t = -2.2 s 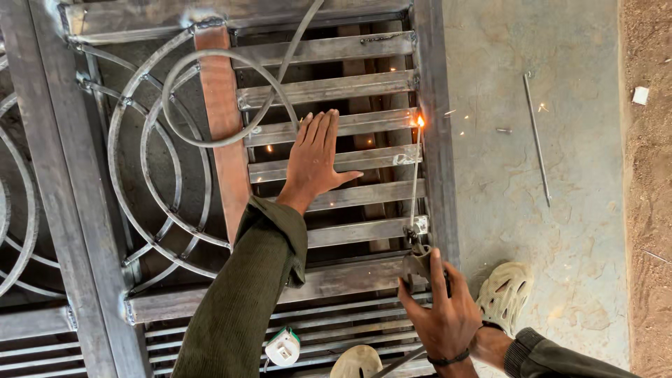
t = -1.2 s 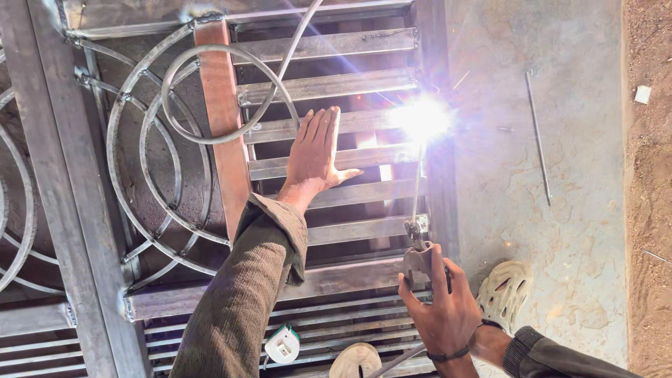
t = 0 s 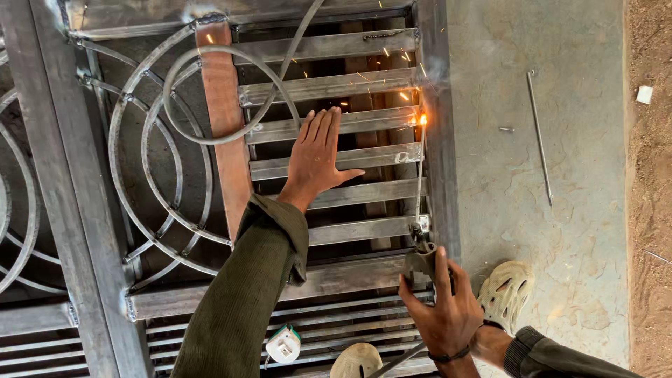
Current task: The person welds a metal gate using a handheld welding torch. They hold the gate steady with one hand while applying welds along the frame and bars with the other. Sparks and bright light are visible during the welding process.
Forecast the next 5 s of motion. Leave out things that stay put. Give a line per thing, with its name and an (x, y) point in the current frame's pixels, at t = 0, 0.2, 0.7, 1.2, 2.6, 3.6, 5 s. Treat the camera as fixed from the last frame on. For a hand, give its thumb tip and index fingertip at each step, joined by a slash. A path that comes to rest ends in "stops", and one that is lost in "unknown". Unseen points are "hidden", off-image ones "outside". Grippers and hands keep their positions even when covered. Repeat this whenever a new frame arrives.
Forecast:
welding electrode holder with rod: (421, 261) (421, 259) (421, 261) (423, 274) (432, 277) stops
right hand: (403, 276)/(441, 245) (403, 277)/(440, 243) (403, 276)/(442, 246) (406, 296)/(443, 261) (409, 294)/(459, 259) stops

